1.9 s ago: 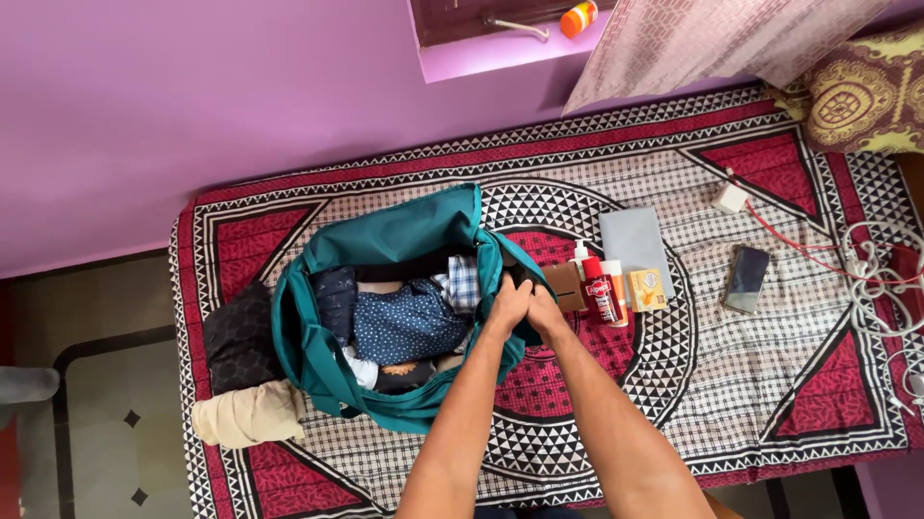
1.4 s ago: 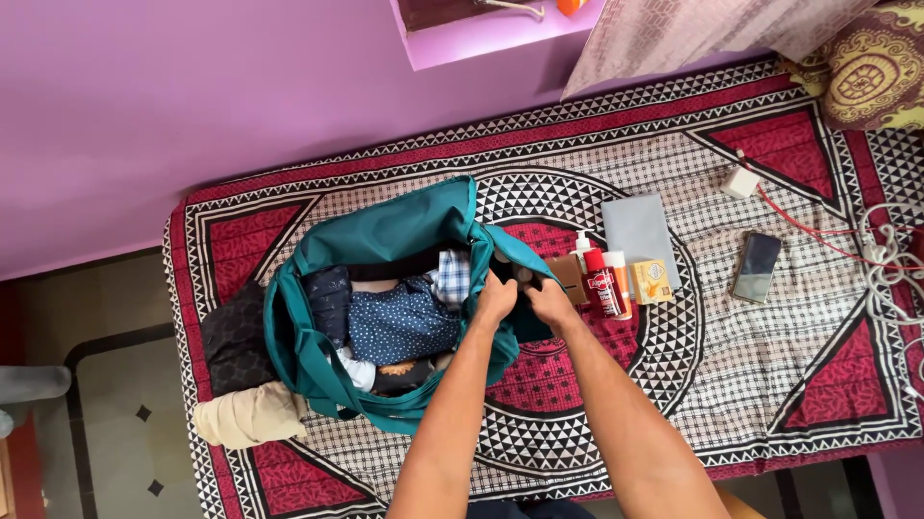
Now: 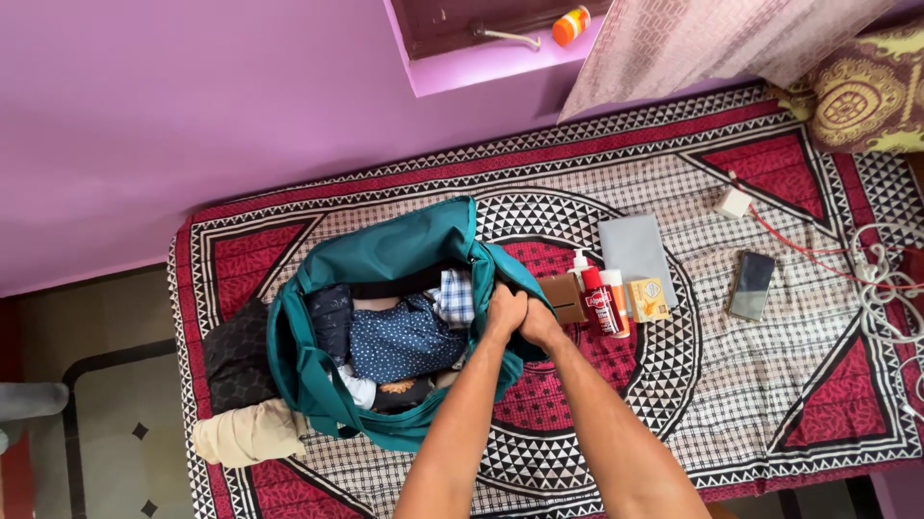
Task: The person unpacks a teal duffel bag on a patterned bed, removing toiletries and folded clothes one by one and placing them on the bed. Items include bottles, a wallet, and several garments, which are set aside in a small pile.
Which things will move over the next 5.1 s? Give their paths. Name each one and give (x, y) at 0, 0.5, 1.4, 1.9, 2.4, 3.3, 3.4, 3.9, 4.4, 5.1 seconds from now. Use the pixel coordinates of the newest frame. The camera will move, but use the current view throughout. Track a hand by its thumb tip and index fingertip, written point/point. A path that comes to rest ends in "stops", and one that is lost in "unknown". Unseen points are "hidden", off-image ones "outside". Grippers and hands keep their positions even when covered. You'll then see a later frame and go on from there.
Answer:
white and green CeraVe pump bottle: hidden hidden (604, 340) (656, 331) (633, 308) (629, 291) (631, 290) (648, 299) stops
left hand: (522, 286)/(500, 269) (525, 306)/(513, 294) (606, 360)/(595, 315) (631, 325)/(625, 309) (624, 331)/(610, 308) (609, 315)/(601, 305) (608, 315)/(600, 305) (592, 331)/(589, 320) (537, 354)/(534, 344) (483, 355)/(484, 345)
right hand: (515, 314)/(517, 306) (522, 326)/(519, 300) (623, 303)/(618, 291) (663, 332)/(695, 313) (634, 331)/(643, 318) (631, 313)/(647, 303) (633, 312)/(651, 302) (622, 315)/(621, 305) (563, 333)/(561, 324) (533, 348)/(530, 337)

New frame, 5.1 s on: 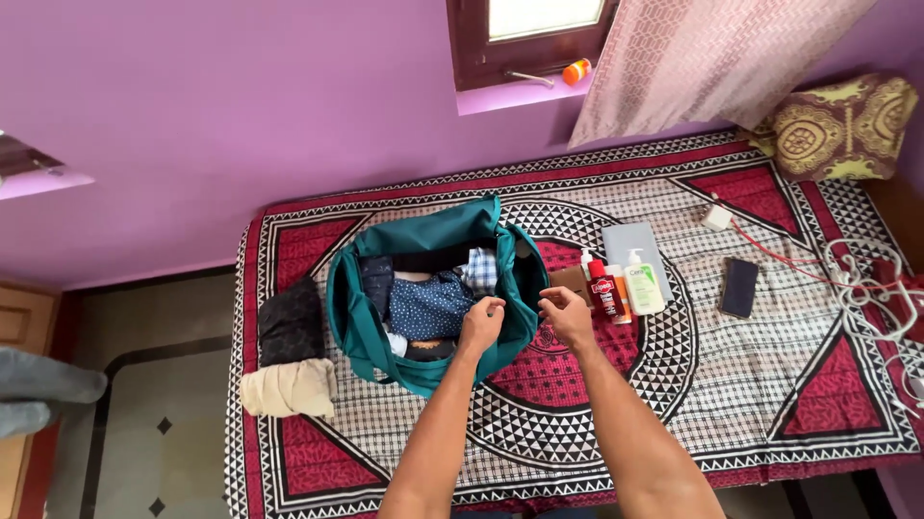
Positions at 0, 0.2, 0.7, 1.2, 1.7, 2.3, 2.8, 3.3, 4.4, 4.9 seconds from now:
orange bottle with white cap: hidden hidden hidden hidden hidden hidden (520, 259) (558, 272) (599, 288) (602, 282)
left hand: (500, 307)/(501, 301) (501, 299)/(503, 293) (510, 282)/(510, 275) (516, 268)/(514, 266) (504, 261)/(506, 268) (511, 268)/(513, 265) (518, 278)/(502, 242) (559, 294)/(554, 268) (617, 297)/(599, 284) (620, 288)/(618, 287)
right hand: (543, 301)/(541, 295) (545, 298)/(543, 292) (531, 286)/(532, 276) (524, 279)/(537, 257) (527, 266)/(532, 236) (508, 269)/(526, 242) (521, 264)/(521, 238) (564, 281)/(572, 249) (612, 316)/(614, 299) (604, 313)/(610, 300)

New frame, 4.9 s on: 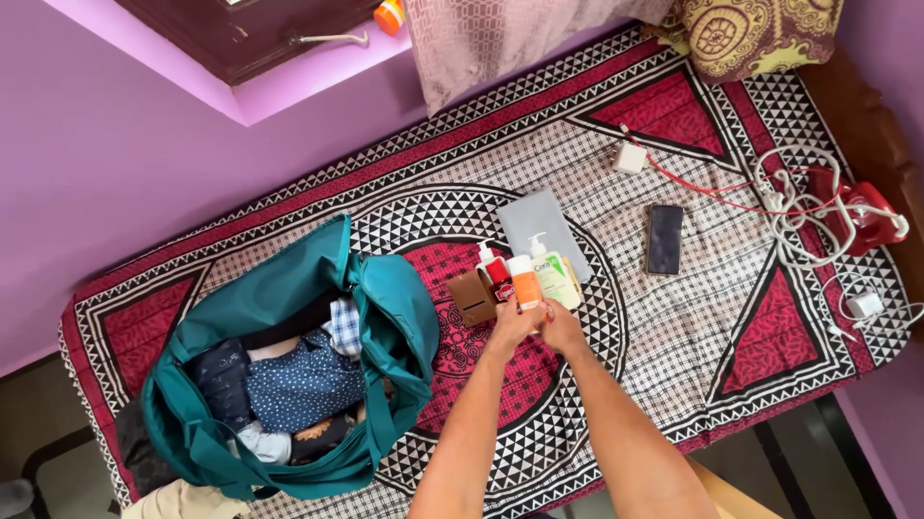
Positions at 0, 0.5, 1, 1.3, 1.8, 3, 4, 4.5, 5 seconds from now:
teal duffel bag: (292, 368) (292, 368) (292, 368) (292, 368) (292, 368) (292, 368) (292, 368) (301, 389) (306, 363)
orange bottle with white cap: (527, 288) (530, 284) (537, 282) (552, 289) stops
left hand: (543, 306)/(542, 299) (550, 314)/(544, 295) (543, 318)/(531, 296) (502, 335)/(504, 315) (367, 416)/(371, 400) (248, 479)/(248, 468) (208, 468)/(213, 459) (212, 436)/(206, 430) (220, 416)/(219, 418)
right hand: (537, 321)/(544, 299) (544, 319)/(548, 295) (545, 318)/(541, 300) (498, 326)/(490, 314) (371, 416)/(373, 395) (355, 438)/(353, 421) (320, 431)/(320, 414) (229, 450)/(219, 444) (239, 423)/(249, 416)

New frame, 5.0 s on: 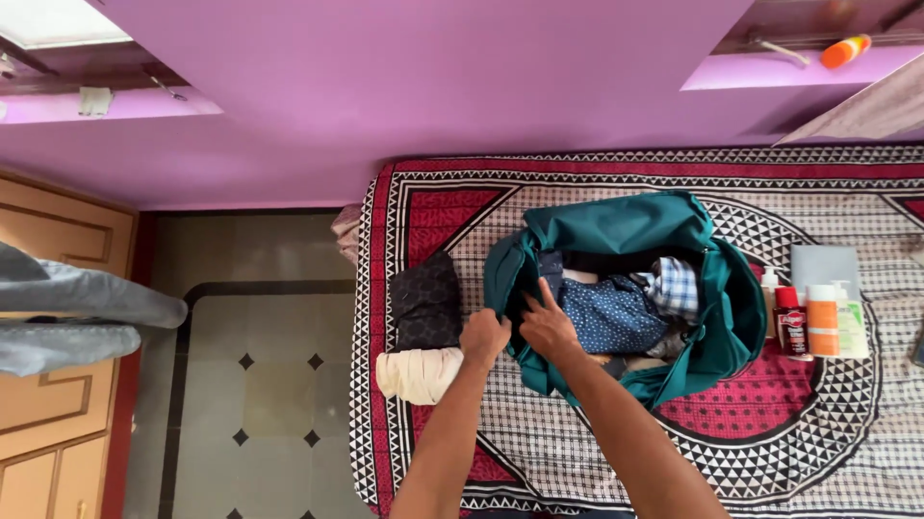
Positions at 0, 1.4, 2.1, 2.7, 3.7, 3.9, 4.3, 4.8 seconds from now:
teal duffel bag: (621, 298) (622, 311) (601, 298) (615, 304) (609, 293) (609, 293) (597, 292) (603, 307)
left hand: (507, 318)/(494, 321) (633, 357)/(624, 353) (671, 315)/(666, 318) (702, 338)/(715, 319) (584, 344)/(584, 342) (583, 344)/(583, 341) (569, 388)/(568, 386) (555, 364)/(558, 350)
right hand: (528, 330)/(530, 328) (688, 353)/(678, 337) (769, 334)/(765, 344) (784, 338)/(781, 343) (627, 420)/(619, 419) (624, 420)/(618, 417) (628, 426)/(615, 411) (642, 380)/(634, 370)

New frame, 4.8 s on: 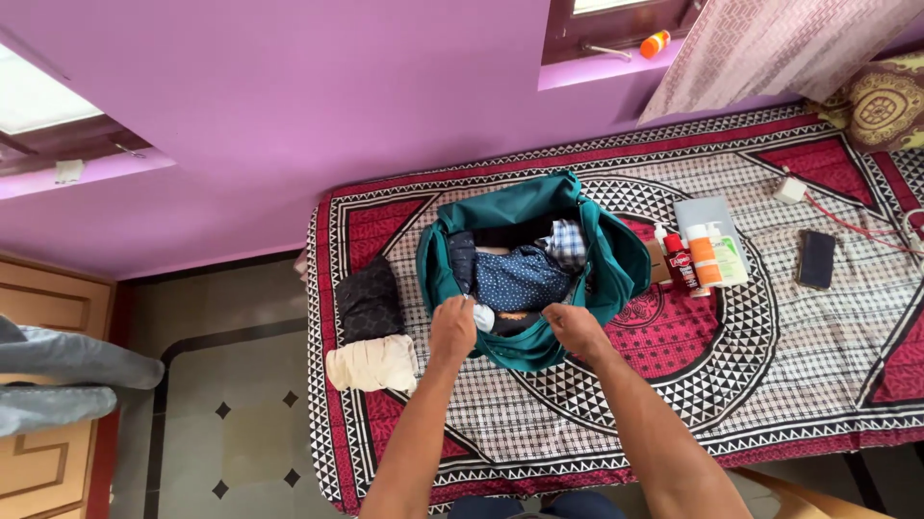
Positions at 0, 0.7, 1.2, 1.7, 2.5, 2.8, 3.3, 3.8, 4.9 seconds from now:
folded blue polka-dot shirt: (520, 280) (520, 280) (520, 280) (520, 280) (522, 276) (526, 278) (508, 275) (495, 278) (505, 294)
left hand: (471, 312)/(473, 301) (480, 322)/(480, 312) (499, 313)/(493, 299) (513, 303)/(493, 285) (522, 290)/(480, 284) (520, 287)/(498, 273) (491, 275)/(485, 259) (458, 271)/(463, 257) (474, 272)/(468, 261)
right hand: (550, 317)/(544, 312) (549, 296)/(543, 292) (556, 296)/(552, 293) (559, 287)/(553, 282) (537, 298)/(543, 272) (541, 299)/(548, 272) (546, 282)/(562, 269) (549, 255)/(522, 268) (538, 266)/(528, 272)

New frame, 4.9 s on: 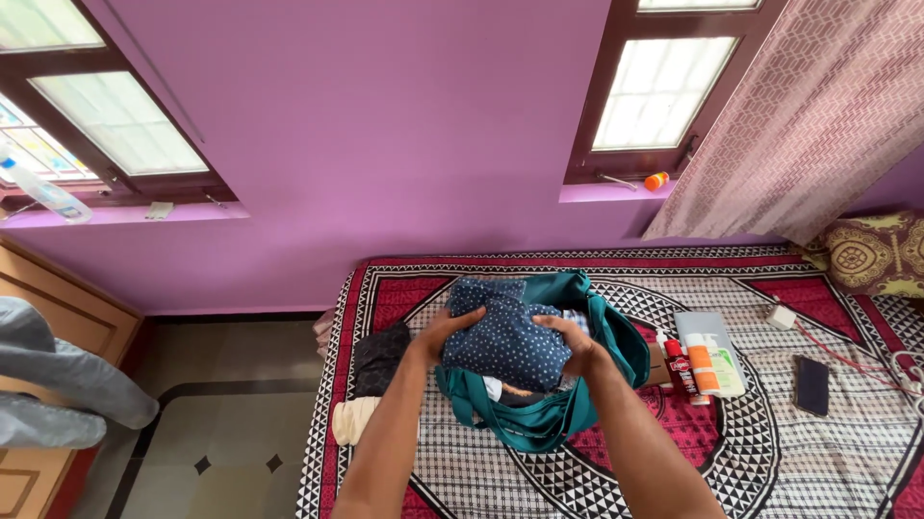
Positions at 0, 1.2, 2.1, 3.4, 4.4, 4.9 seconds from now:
folded blue polka-dot shirt: (507, 339) (379, 360) (369, 341) (378, 358) stops
left hand: (482, 312)/(477, 308) (374, 342)/(354, 346) (366, 346)/(360, 345) (374, 346)/(363, 340) (484, 348)/(483, 353) (485, 338)/(488, 342)
right hand: (538, 318)/(528, 327) (386, 349)/(386, 361) (378, 339)/(396, 333) (412, 346)/(414, 340) (488, 345)/(490, 344) (487, 338)/(488, 341)

